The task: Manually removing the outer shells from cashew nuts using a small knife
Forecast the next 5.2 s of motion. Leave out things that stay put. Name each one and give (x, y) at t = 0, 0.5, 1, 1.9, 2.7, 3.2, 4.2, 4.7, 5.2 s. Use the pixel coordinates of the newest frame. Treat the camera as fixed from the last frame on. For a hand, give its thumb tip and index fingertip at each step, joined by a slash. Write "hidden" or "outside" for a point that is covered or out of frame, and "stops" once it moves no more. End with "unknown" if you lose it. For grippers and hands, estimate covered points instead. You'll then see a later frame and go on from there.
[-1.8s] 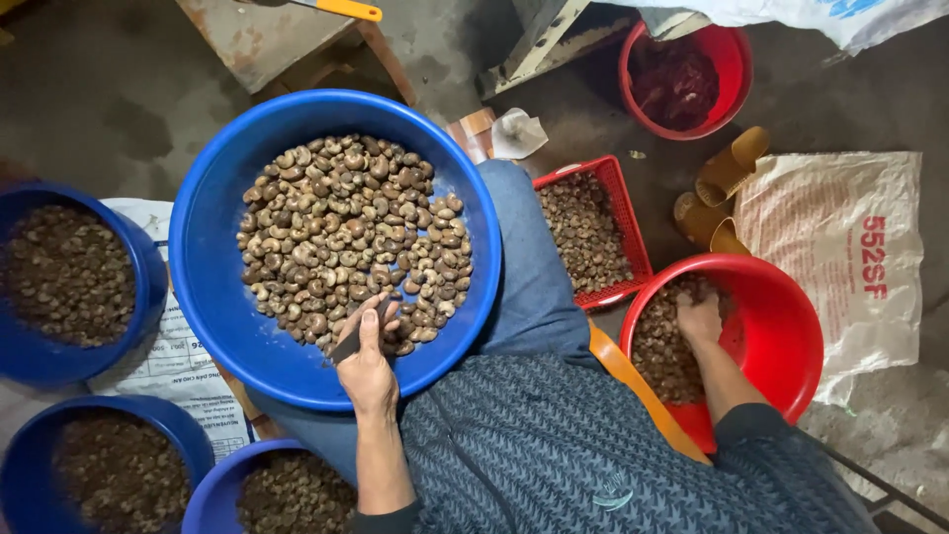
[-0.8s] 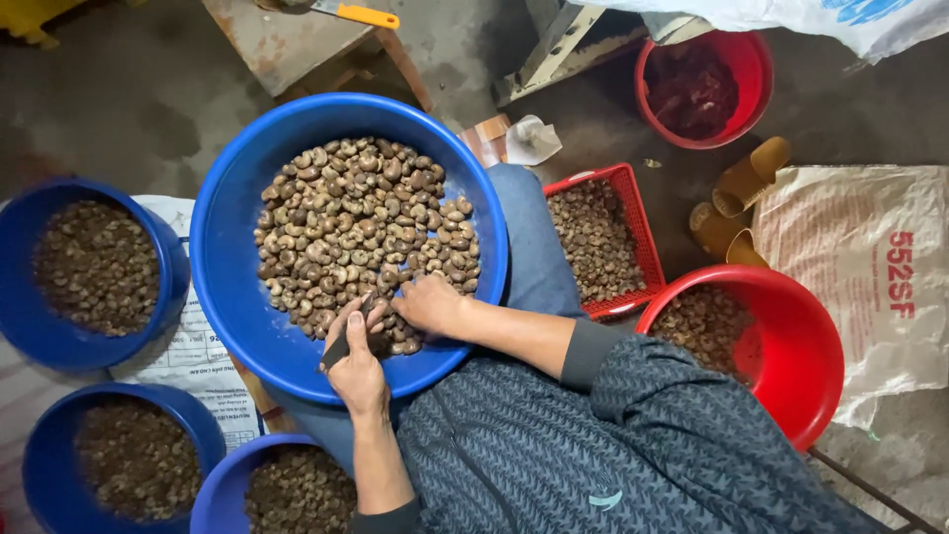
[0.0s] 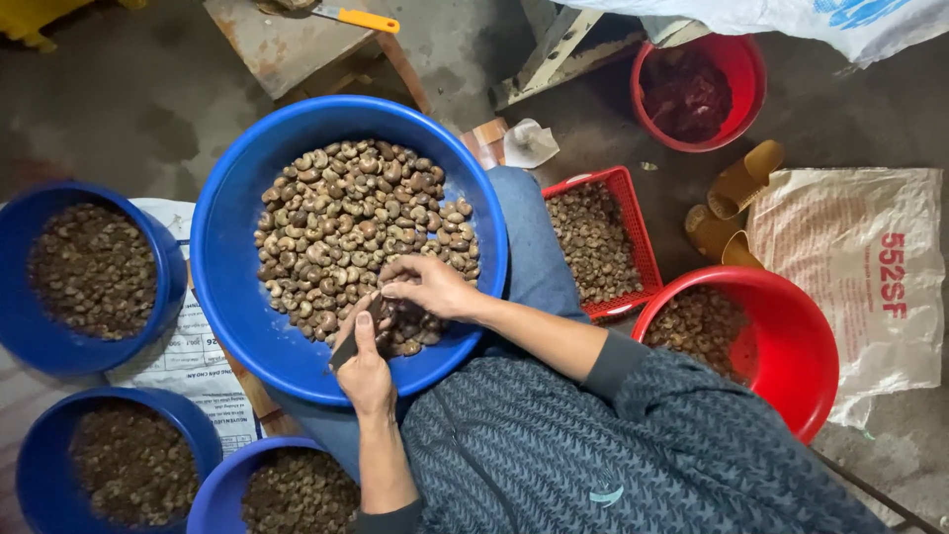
small dark knife: (351, 340) (368, 339) (365, 337) (367, 339) (365, 343) (369, 360) (366, 353) (363, 346) (367, 327)
cashew nut: (381, 292) (403, 300) (401, 302) (404, 298) (402, 302) (466, 284) hidden hidden hidden
left hand: (362, 316)/(367, 301) (381, 313)/(388, 296) (375, 316)/(379, 298) (382, 315)/(386, 298) (383, 317)/(389, 303) (386, 332)/(388, 319) (380, 327)/(384, 311) (373, 322)/(379, 305) (375, 305)/(381, 290)
right hand: (386, 290)/(383, 273) (408, 302)/(406, 286) (406, 309)/(404, 288) (412, 299)/(405, 289) (411, 305)/(405, 290) (464, 281)/(462, 263) (466, 246)/(455, 230) (415, 248)/(410, 245) (399, 291)/(390, 275)

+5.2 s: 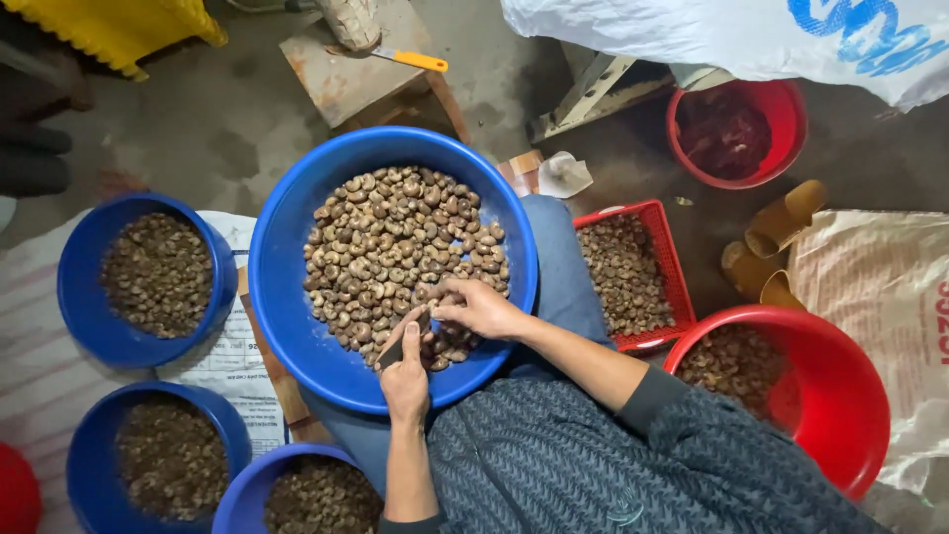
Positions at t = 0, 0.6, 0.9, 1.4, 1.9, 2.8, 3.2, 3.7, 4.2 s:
small dark knife: (400, 344) (408, 357) stops
cashew nut: (433, 307) (444, 327) stops
left hand: (414, 324)/(421, 311) (423, 340)/(432, 324) stops
right hand: (438, 316)/(431, 298) (448, 338)/(443, 317) stops

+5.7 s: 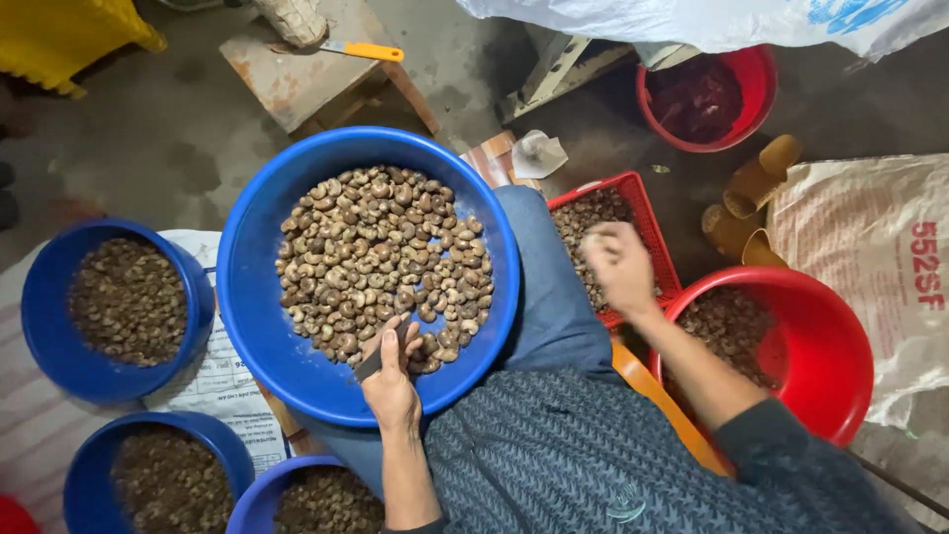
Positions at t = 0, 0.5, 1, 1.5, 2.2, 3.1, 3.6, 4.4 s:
small dark knife: (378, 355) (381, 356) (342, 368) (339, 370) (357, 365) (375, 368) stops
cashew nut: hidden hidden hidden hidden (378, 305) (410, 315) (413, 321) (411, 330)
left hand: (389, 337)/(395, 321) (393, 338)/(398, 323) (344, 346)/(348, 327) (340, 343)/(343, 326) (358, 337)/(361, 317) (391, 344)/(399, 327) (385, 341)/(393, 324) (393, 344)/(397, 327)
right hand: (585, 245)/(593, 230) (707, 315)/(723, 313) (377, 294)/(361, 280) (374, 308)/(362, 302) (388, 305)/(376, 290) (417, 321)/(408, 301) (420, 326)/(406, 309) (414, 342)/(404, 316)

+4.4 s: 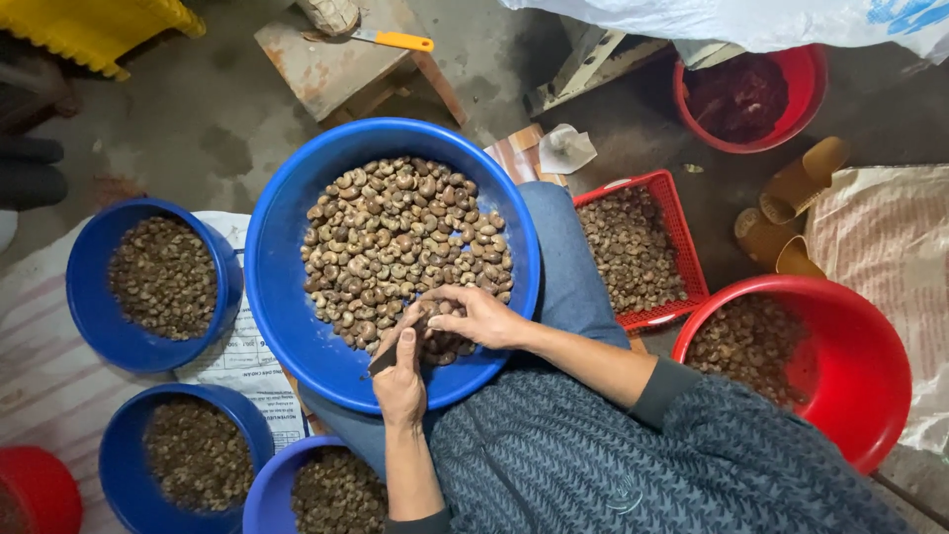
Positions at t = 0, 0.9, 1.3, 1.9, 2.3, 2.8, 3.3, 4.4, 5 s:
right hand: (431, 330)/(422, 303) (434, 329)/(425, 301) (434, 326)/(426, 300) (431, 331)/(425, 304) (432, 329)/(427, 303) (441, 311)/(425, 304) (440, 304)/(423, 302) (657, 240)/(661, 234) (701, 254)/(730, 242)

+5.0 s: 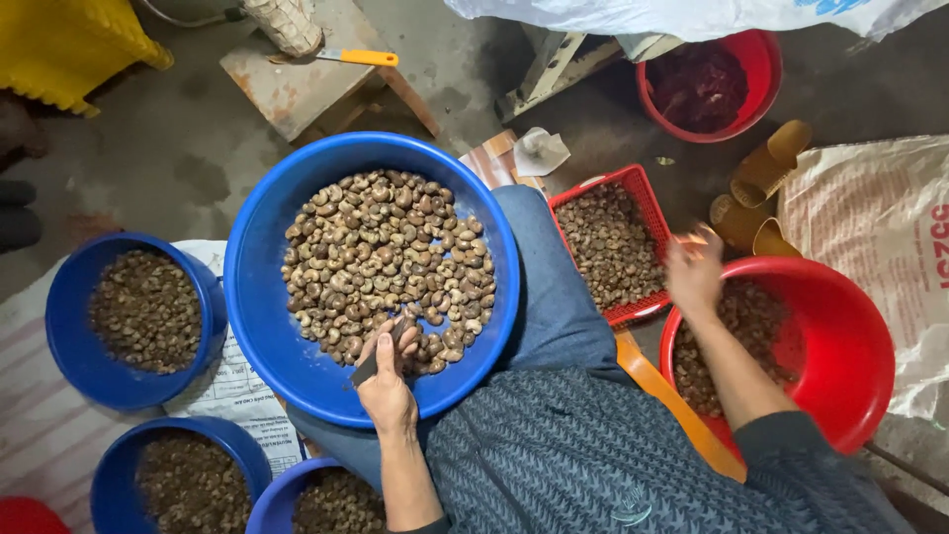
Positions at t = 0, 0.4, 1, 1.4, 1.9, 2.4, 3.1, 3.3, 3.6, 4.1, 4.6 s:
small dark knife: (374, 357) (335, 382) (339, 382) (356, 366) (370, 359) stops
cashew nut: hidden hidden hidden (376, 313) (401, 313) (404, 321) (408, 317) stops
left hand: (384, 338)/(387, 325) (331, 358)/(326, 343) (337, 358)/(337, 339) (360, 341)/(365, 322) (379, 334)/(388, 316) stops
right hand: (676, 243)/(703, 228) (367, 298)/(351, 287) (372, 307)/(368, 304) (385, 319)/(376, 300) (412, 319)/(401, 295) (414, 328)/(405, 308) (415, 319)/(402, 307) stops

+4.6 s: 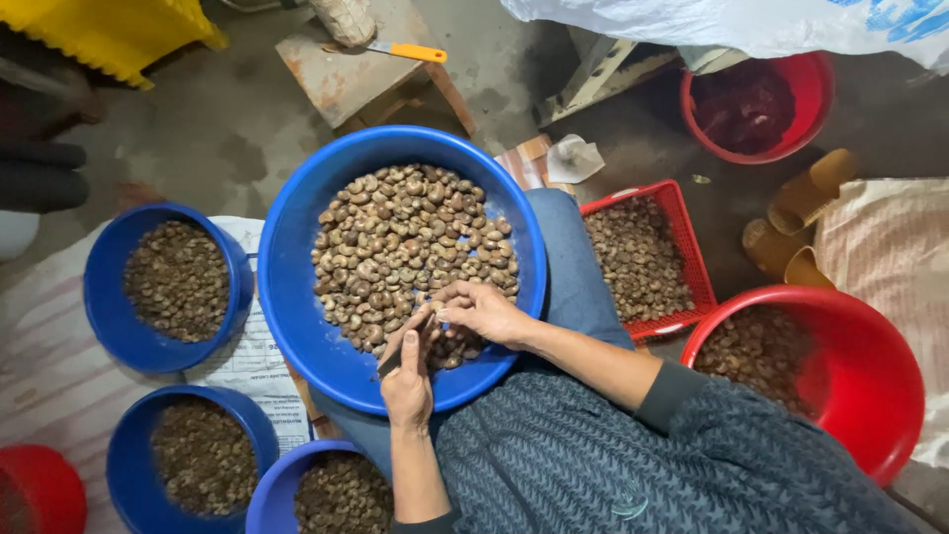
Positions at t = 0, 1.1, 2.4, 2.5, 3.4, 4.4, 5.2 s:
cashew nut: (436, 309) (436, 314) (436, 312) (435, 312) (437, 316) (439, 323) (480, 289)
right hand: (443, 314)/(436, 299) (440, 322)/(435, 304) (443, 320)/(437, 306) (442, 320)/(436, 308) (441, 324)/(433, 306) (442, 329)/(437, 310) (478, 296)/(473, 273)

